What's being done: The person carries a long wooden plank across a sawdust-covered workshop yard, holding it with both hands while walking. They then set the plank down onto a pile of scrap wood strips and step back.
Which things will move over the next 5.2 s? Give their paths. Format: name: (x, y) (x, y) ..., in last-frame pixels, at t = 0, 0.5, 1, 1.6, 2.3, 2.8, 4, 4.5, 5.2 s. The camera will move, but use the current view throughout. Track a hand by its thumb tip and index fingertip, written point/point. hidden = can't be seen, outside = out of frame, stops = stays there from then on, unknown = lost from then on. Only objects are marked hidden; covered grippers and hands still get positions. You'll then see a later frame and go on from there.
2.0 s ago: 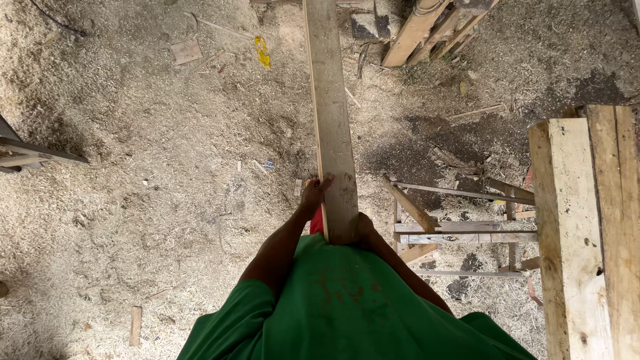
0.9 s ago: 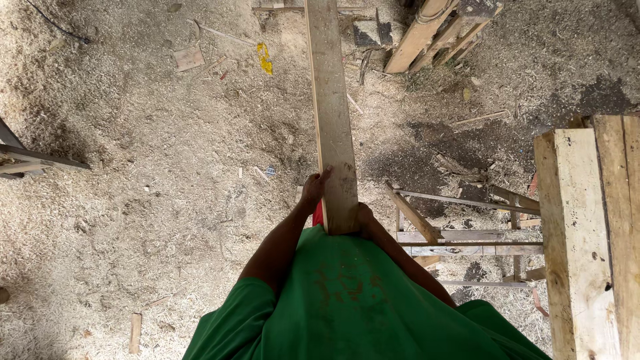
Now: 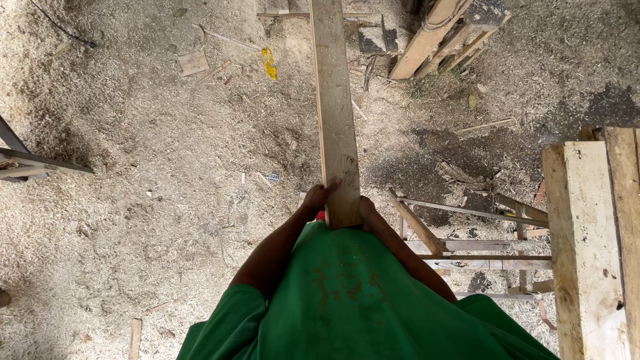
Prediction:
long wooden plank: (335, 112) (334, 95) (332, 78) (332, 71) (331, 59) (330, 48) (328, 33) (328, 22) (326, 5)
left hand: (340, 180)/(335, 192) (340, 167)/(332, 181) (337, 149)/(332, 165) (336, 141)/(333, 158) (334, 128)/(327, 145) (333, 115)/(331, 134) (330, 111)/(328, 126) (331, 98)/(333, 109) (330, 82)/(326, 100)
right hand: (352, 193)/(340, 196) (351, 181)/(338, 185) (350, 165)/(337, 169) (347, 154)/(335, 160) (346, 142)/(333, 147) (345, 131)/(331, 138) (344, 125)/(328, 129) (344, 111)/(330, 116) (342, 96)/(328, 102)

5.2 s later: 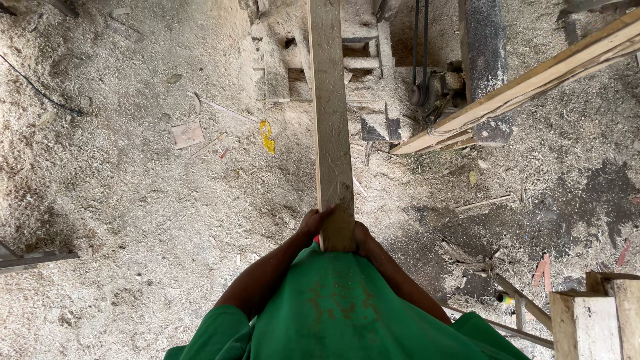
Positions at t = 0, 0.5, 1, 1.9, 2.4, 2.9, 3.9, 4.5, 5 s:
long wooden plank: (331, 124) (329, 111) (329, 106) (328, 90) (328, 97) (327, 86) (326, 66) (324, 55) (325, 45)
left hand: (333, 207)/(329, 216) (333, 189)/(331, 200) (331, 177)/(329, 188) (329, 149)/(327, 166) (329, 155)/(324, 171) (324, 140)/(322, 157) (324, 109)/(320, 129) (322, 92)/(319, 114) (322, 75)/(320, 97)
right hand: (346, 218)/(331, 220) (341, 201)/(327, 205) (341, 189)/(326, 194) (341, 163)/(325, 167) (341, 171)/(328, 177) (340, 154)/(324, 157) (341, 127)/(326, 132) (339, 110)/(323, 116) (336, 92)/(322, 100)

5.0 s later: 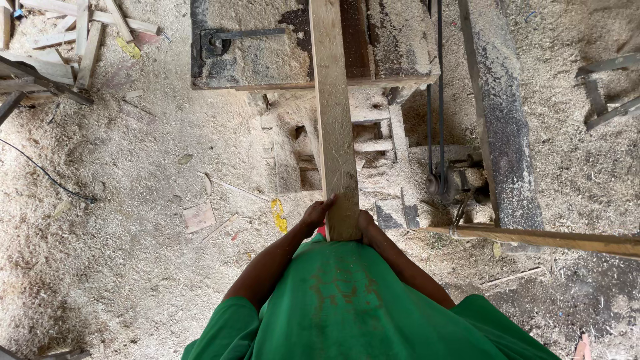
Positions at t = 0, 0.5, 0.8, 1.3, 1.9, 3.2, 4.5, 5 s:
long wooden plank: (334, 120) (346, 123) (385, 94) (385, 94) (385, 94) outside outside outside
left hand: (335, 194)/(333, 208) (336, 183)/(330, 199) (290, 152)/(295, 168) (182, 67)/(192, 79) outside outside outside outside
right hand: (350, 207)/(335, 212) (356, 193)/(351, 203) (308, 142)/(324, 142) (186, 79)/(196, 86) outside outside outside outside

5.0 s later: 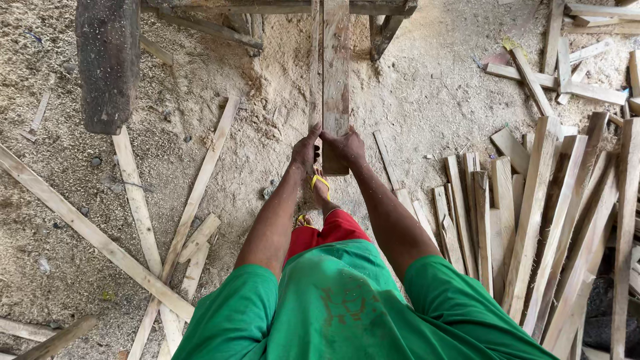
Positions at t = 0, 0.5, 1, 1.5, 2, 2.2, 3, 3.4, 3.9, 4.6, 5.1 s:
long wooden plank: (336, 84) (335, 97) (336, 105) (336, 113) (336, 124) (335, 130) (335, 158) (336, 177) (336, 192) (338, 204) (339, 212)
thin wooden strip: (315, 78) (314, 89) (313, 95) (311, 105) (311, 115) (309, 122) (309, 148) (308, 165) (307, 178) (308, 191) (308, 193)
left hand: (319, 122)/(324, 140) (317, 140)/(319, 154) (316, 151)/(320, 156) (316, 166)/(320, 180) (316, 180)/(323, 192) (314, 188)/(320, 204) (315, 218)/(316, 226) (314, 235)/(316, 236) (314, 253)/(314, 253) (316, 271)/(315, 262) (313, 276)/(313, 264)
right hand: (317, 132)/(347, 132) (318, 146)/(341, 146) (318, 159)/(342, 155) (318, 173)/(349, 166) (318, 188)/(347, 180) (316, 195)/(351, 183) (317, 227)/(351, 209) (318, 244)/(342, 228) (318, 260)/(339, 244) (322, 273)/(341, 256) (322, 282)/(342, 266)

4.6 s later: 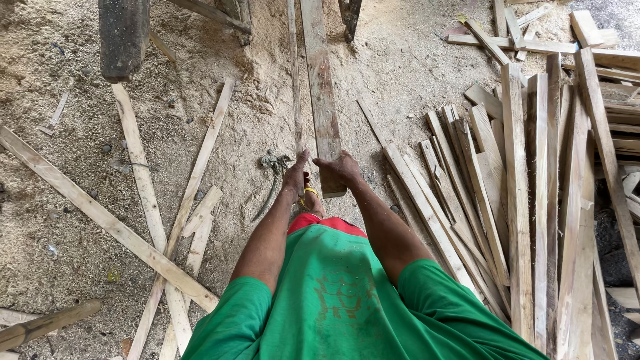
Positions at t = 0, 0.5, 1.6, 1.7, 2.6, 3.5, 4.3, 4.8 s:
long wooden plank: (322, 95) (323, 98) (325, 118) (325, 118) (328, 139) (332, 160) (334, 179) (336, 188)
thin wooden strip: (296, 90) (296, 94) (296, 116) (296, 116) (296, 141) (300, 164) (300, 186) (299, 195)
left hand: (308, 149)/(309, 163) (307, 154)/(308, 166) (308, 175)/(304, 178) (308, 173)/(305, 183) (310, 195)/(308, 197) (311, 215)/(309, 214) (311, 234)/(308, 233) (311, 245)/(307, 236)
right hand: (315, 162)/(333, 157) (316, 168)/(335, 164) (318, 184)/(337, 182) (317, 184)/(338, 182) (321, 204)/(341, 197) (322, 222)/(349, 211) (327, 240)/(346, 232) (328, 247)/(349, 239)

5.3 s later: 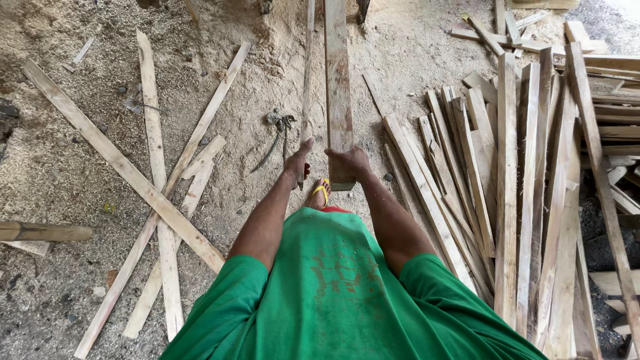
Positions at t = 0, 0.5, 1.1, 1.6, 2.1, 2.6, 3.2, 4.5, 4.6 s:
long wooden plank: (339, 92) (338, 103) (339, 120) (338, 129) (335, 168) (348, 218) (347, 237) (348, 230) (347, 226)
thin wooden strip: (306, 92) (304, 104) (305, 121) (308, 131) (315, 171) (317, 225) (318, 237) (321, 225) (320, 222)
left hand: (312, 138)/(308, 146) (312, 145)/(307, 160) (312, 161)/(308, 172) (316, 174)/(312, 183) (322, 225)/(324, 229) (315, 302)/(326, 294) (318, 298)/(328, 292) (333, 305)/(346, 303) (334, 308)/(344, 306)
right hand: (326, 152)/(344, 153) (327, 160)/(344, 164) (328, 175)/(345, 179) (327, 188)/(349, 191) (320, 237)/(347, 224) (338, 308)/(360, 288) (354, 300)/(348, 290) (346, 322)/(373, 310) (354, 311)/(366, 308)

